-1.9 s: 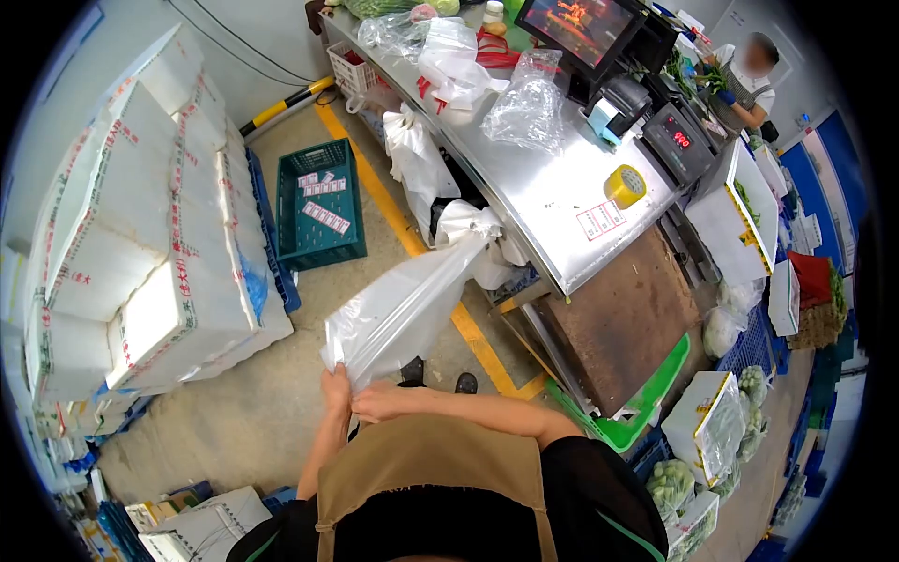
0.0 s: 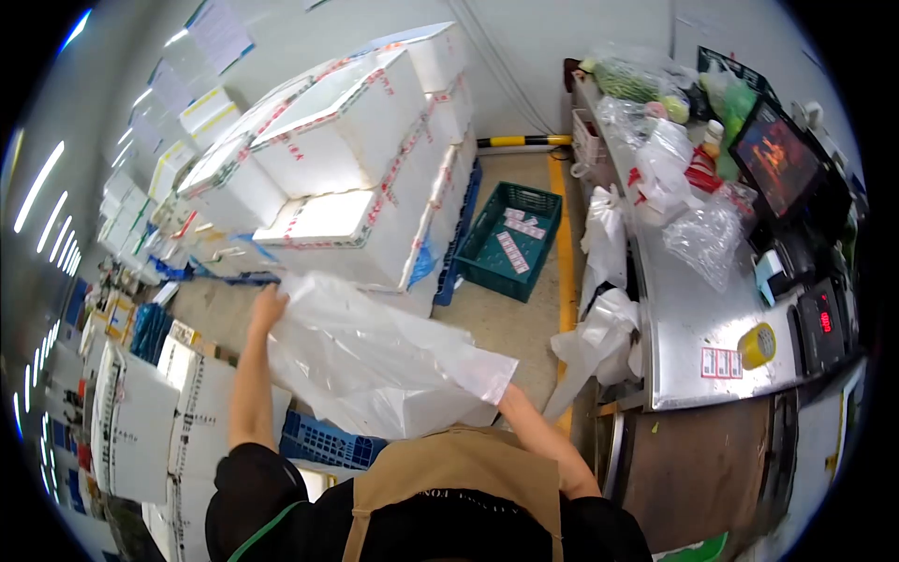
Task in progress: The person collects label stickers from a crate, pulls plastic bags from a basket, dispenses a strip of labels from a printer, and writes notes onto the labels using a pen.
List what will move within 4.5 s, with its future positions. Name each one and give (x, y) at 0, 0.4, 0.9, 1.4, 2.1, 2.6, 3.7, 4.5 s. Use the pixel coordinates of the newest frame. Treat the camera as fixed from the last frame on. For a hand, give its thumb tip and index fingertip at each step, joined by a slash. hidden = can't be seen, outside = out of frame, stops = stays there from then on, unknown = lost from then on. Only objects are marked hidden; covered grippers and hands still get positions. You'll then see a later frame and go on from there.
large translucent white plastic bag: (382, 358) (465, 401) (564, 427) (592, 463) (614, 476) (606, 475) (595, 459) (713, 536)
left hand: (287, 294)/(276, 288) (466, 386)/(465, 382) (518, 417)/(519, 399) (568, 440)/(568, 439) (596, 439)/(596, 442) (590, 473)/(604, 463) (641, 450)/(633, 459) (692, 459)/(716, 457)
right hand: (454, 366)/(451, 353) (481, 372)/(480, 376) (513, 393)/(512, 410) (582, 437)/(568, 461) (610, 452)/(588, 473) (603, 465)/(593, 469) (615, 518)/(652, 507) unknown

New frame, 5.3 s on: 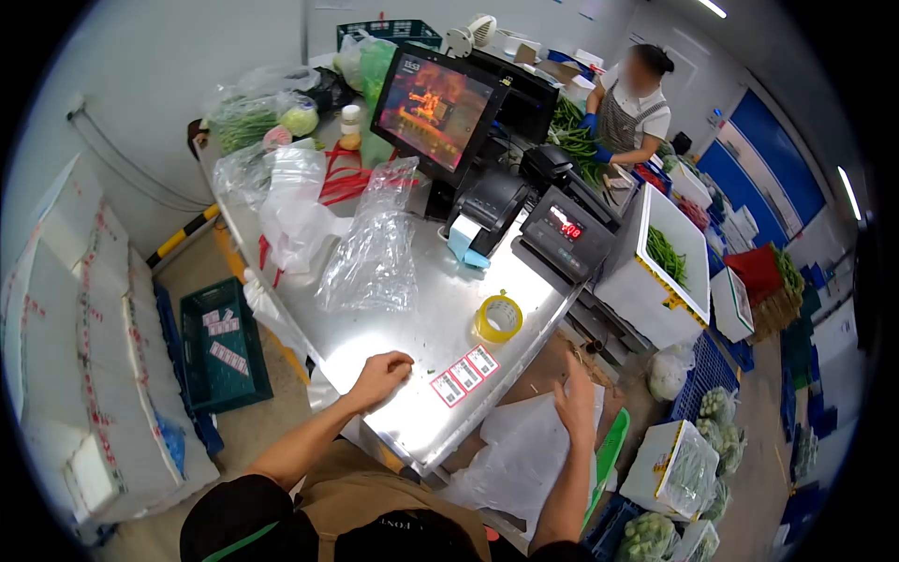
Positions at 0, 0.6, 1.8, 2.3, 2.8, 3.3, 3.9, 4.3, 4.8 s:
left hand: (408, 368)/(411, 362) (355, 239)/(350, 223) stops
right hand: (555, 386)/(569, 354) (488, 230)/(493, 199) (491, 231)/(493, 208) stops

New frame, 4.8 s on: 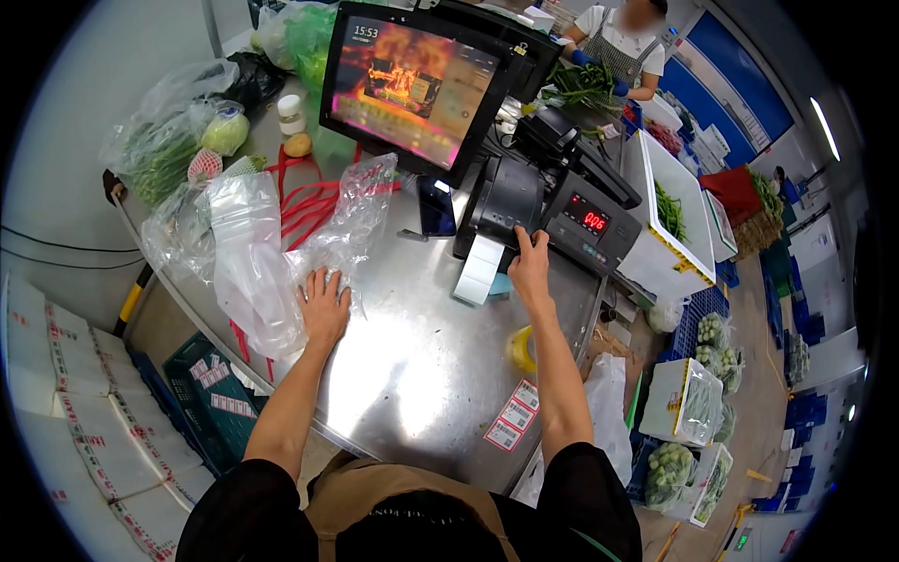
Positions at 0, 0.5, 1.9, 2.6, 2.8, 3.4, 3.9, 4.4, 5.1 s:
white label strip with blue backing: (479, 273) (479, 273) (490, 294) (476, 302) (477, 301) (484, 302) (498, 301) (525, 286) (508, 266)
left hand: (346, 292)/(336, 273) (346, 292)/(337, 275) (449, 325)/(443, 327) (445, 332)/(440, 337) (443, 332)/(439, 338) (442, 337)/(435, 341) (450, 337)/(446, 344) (500, 288)/(486, 302) (497, 208)/(476, 190)
right hand: (524, 257)/(519, 227) (524, 256)/(519, 227) (483, 356)/(479, 330) (483, 322)/(475, 295) (487, 311)/(481, 280) (495, 275)/(502, 269) (487, 251)/(470, 253) (506, 244)/(492, 242) (523, 242)/(512, 240)

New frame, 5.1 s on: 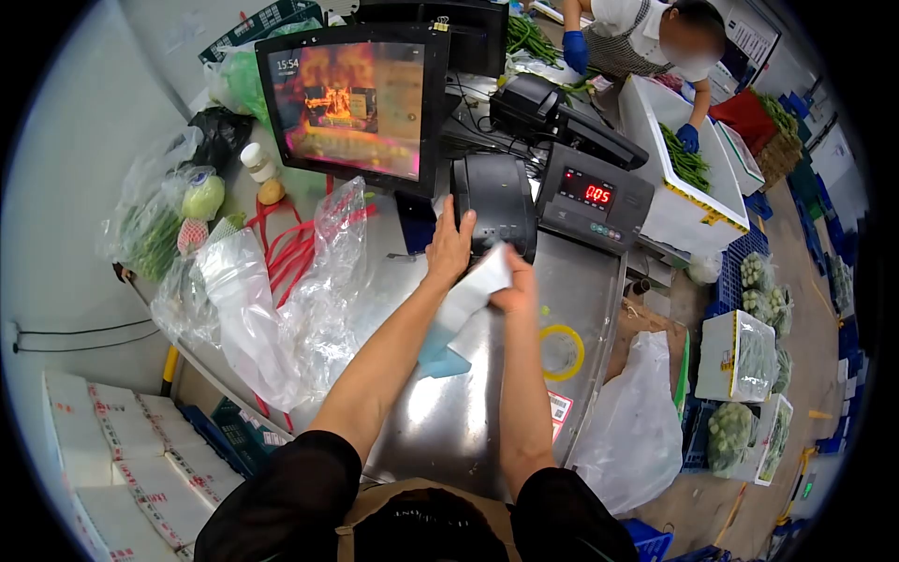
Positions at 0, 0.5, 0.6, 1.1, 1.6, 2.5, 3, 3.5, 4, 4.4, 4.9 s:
white label strip with blue backing: (461, 309) (528, 348) (565, 402) (486, 389) (502, 381) hidden hidden hidden hidden hidden hidden
white plastic basket: hidden hidden hidden hidden (188, 298) (188, 298) (188, 298) (177, 291) (182, 285) (167, 294) (167, 294)
bundle of red plastic straps: hidden hidden hidden hidden (193, 276) (193, 276) (193, 276) (193, 276) (193, 276) (177, 291) (197, 276)
left hand: (471, 214)/(448, 196) (478, 318)/(507, 282) (472, 441)/(518, 404) (452, 462)/(463, 451) (323, 497)/(330, 482) (254, 493)/(260, 492) (229, 452)/(233, 454) (186, 301)/(190, 310) (192, 308)/(189, 312) (183, 290)/(168, 290) (214, 270)/(212, 270)
right hand: (513, 244)/(500, 244) (637, 350)/(603, 355) (607, 345)/(575, 341) (495, 283)/(486, 285) (462, 309)/(480, 293) (194, 372)/(174, 353) (186, 367)/(176, 352) (152, 323)/(146, 303) (153, 321)/(149, 300) (158, 318)/(154, 300) (160, 312)/(157, 294)

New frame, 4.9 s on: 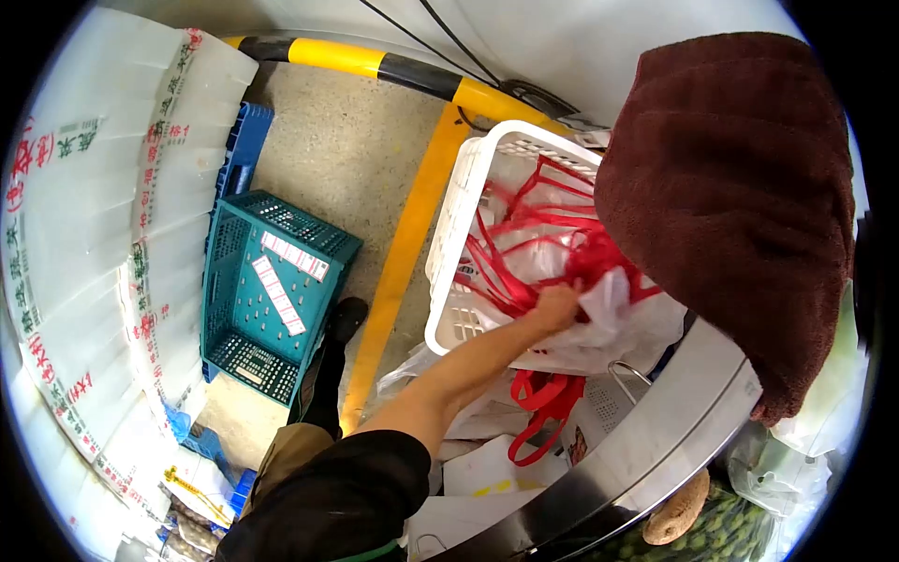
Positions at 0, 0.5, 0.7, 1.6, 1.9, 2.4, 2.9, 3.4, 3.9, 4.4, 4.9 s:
white plastic basket: (541, 246) (541, 246) (541, 246) (541, 246) (541, 246) (507, 252) (508, 240) (506, 231) (468, 184) stops
bundle of red plastic straps: (569, 256) (588, 250) (549, 270) (549, 270) (541, 290) (513, 272) (513, 272) (513, 272) hidden hidden hidden
left hand: (569, 316)/(573, 281) (594, 289)/(572, 256) (492, 240)/(481, 253) (490, 297)/(484, 289) (511, 291)/(511, 311) (486, 346)/(491, 279) (528, 336)/(523, 311) (563, 316)/(548, 293) (576, 273)/(563, 249) (571, 257)/(553, 220) (569, 265)/(551, 222)

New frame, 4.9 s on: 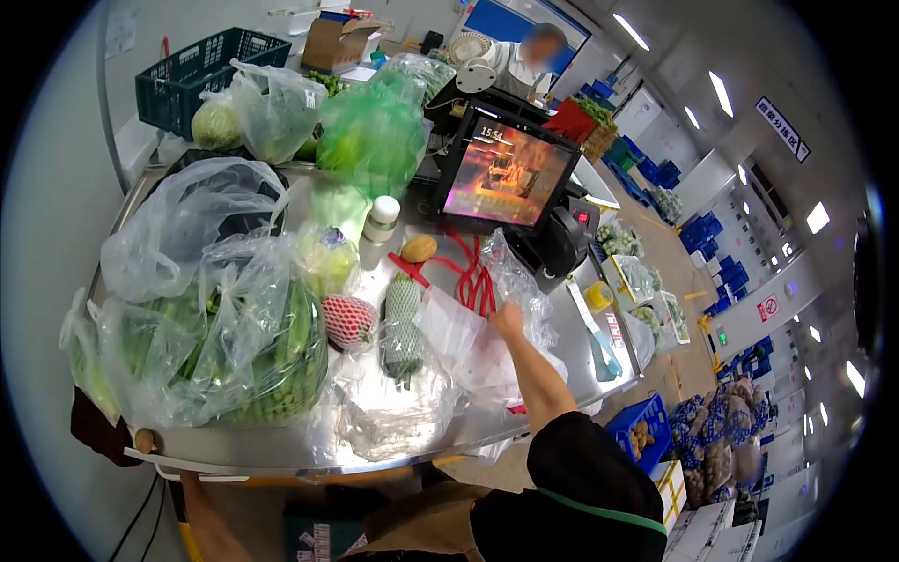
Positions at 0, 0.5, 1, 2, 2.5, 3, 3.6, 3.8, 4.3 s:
single red plastic strap: (485, 288) (517, 277) (651, 146) (706, 194) (715, 205) (639, 214) hidden hidden hidden
black pen: hidden hidden hidden hidden hidden hidden (633, 353) (645, 355) (657, 365)
left hand: (171, 447)/(169, 453) (174, 448)/(171, 456) (173, 455)/(168, 464) (316, 531)/(314, 531) (302, 525)/(293, 520) (415, 501)/(416, 494) (633, 363)/(630, 362) (647, 356)/(645, 358) (662, 361)/(659, 368)
right hand: (494, 312)/(500, 312) (528, 256)/(525, 259) (675, 107)/(671, 106) (737, 161)/(735, 157) (744, 182)/(742, 179) (635, 221)/(631, 220) (636, 362)/(641, 352) (654, 352)/(655, 346) (655, 365)/(656, 357)

